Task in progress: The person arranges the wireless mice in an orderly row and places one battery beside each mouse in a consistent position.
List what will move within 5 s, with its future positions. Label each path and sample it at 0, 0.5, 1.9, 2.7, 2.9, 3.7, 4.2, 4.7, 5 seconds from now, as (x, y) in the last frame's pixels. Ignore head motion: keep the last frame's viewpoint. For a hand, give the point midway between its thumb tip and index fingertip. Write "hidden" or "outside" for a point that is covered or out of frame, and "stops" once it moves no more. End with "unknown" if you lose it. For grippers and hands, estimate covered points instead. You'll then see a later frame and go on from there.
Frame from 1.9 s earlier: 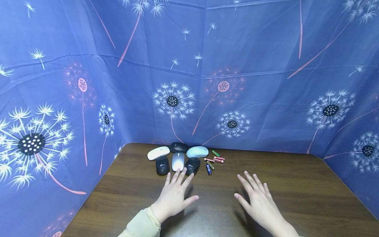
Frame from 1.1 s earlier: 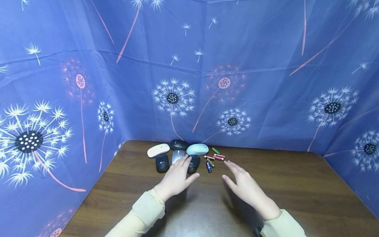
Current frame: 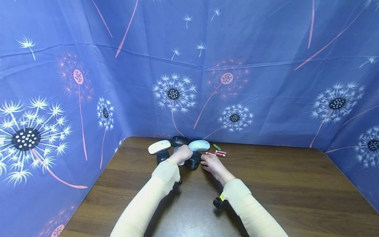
black wireless mouse with logo: (194, 161) (194, 161) (193, 161) (192, 173) (192, 176) (192, 181) stops
left hand: (193, 155) (194, 154) (192, 159) (190, 172) (190, 175) (189, 178) (188, 177) (187, 174) (182, 165)
right hand: (205, 158) (204, 158) (204, 162) (202, 173) (202, 176) (202, 180) (201, 178) (202, 176) (204, 172)

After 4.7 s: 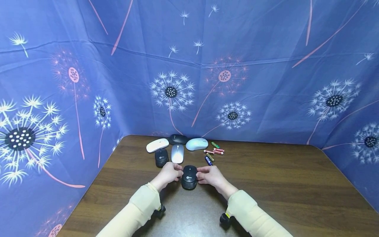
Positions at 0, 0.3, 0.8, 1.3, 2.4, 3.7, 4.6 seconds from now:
silver wireless mouse: (177, 154) (177, 154) (177, 154) (177, 154) (178, 154) (184, 148) (199, 147)
left hand: (186, 173) (180, 163) (175, 148) (177, 147) (179, 148) (182, 144) (195, 142)
right hand: (200, 174) (202, 170) (199, 158) (193, 155) (187, 155) (193, 148) (209, 147)

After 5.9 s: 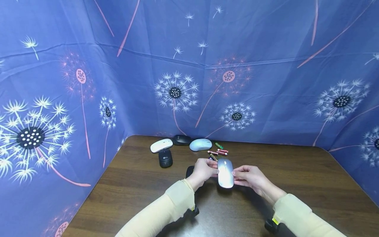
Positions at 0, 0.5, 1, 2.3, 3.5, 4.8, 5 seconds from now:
silver wireless mouse: (226, 173) (226, 179) (227, 181) (228, 181) (231, 181) stops
left hand: (223, 169) (224, 178) (225, 180) (225, 181) (198, 172) (158, 158) (157, 157)
right hand: (236, 175) (238, 182) (239, 184) (241, 183) (225, 170) (191, 153) (187, 152)

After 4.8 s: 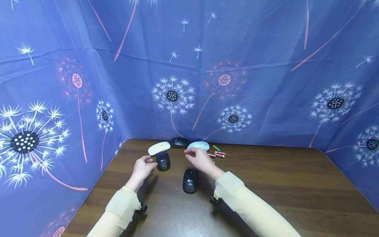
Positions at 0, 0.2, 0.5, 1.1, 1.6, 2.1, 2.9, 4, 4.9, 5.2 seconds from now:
black wireless mouse with logo: (163, 161) (163, 161) (163, 161) (163, 161) (163, 160) (163, 161) (165, 159) (177, 150) (198, 147) (207, 149)
left hand: (155, 161) (154, 160) (154, 161) (158, 163) (160, 163) (159, 163) (161, 160) (173, 151) (195, 147) (204, 148)
right hand: (188, 156) (184, 155) (179, 156) (172, 161) (172, 161) (172, 162) (174, 158) (187, 149) (209, 147) (219, 149)

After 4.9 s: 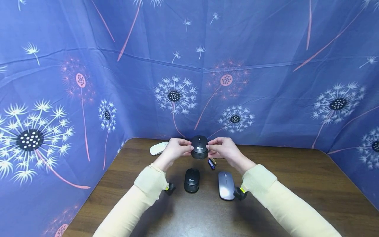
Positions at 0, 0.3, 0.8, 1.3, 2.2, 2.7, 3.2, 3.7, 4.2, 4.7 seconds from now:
black wireless mouse with logo: (200, 147) (209, 149) (222, 156) (235, 164) (252, 176) (256, 184) (257, 186) (255, 185) stops
left hand: (196, 147) (206, 148) (220, 155) (233, 165) (252, 180) (259, 189) stops
right hand: (211, 147) (221, 149) (235, 156) (248, 166) (266, 180) (271, 188) stops

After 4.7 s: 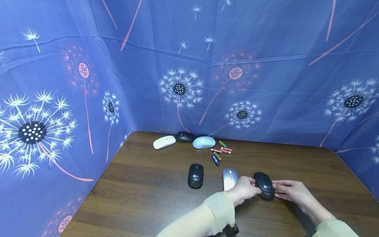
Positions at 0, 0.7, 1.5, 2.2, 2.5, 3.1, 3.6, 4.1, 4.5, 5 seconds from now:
left hand: (264, 190) (259, 184) (235, 174) (207, 164) (195, 158) (171, 147) (163, 140) (160, 133) (160, 133) (163, 135)
right hand: (279, 188) (277, 179) (249, 168) (223, 157) (210, 156) (185, 153) (177, 149) (178, 147) (179, 146) (182, 144)

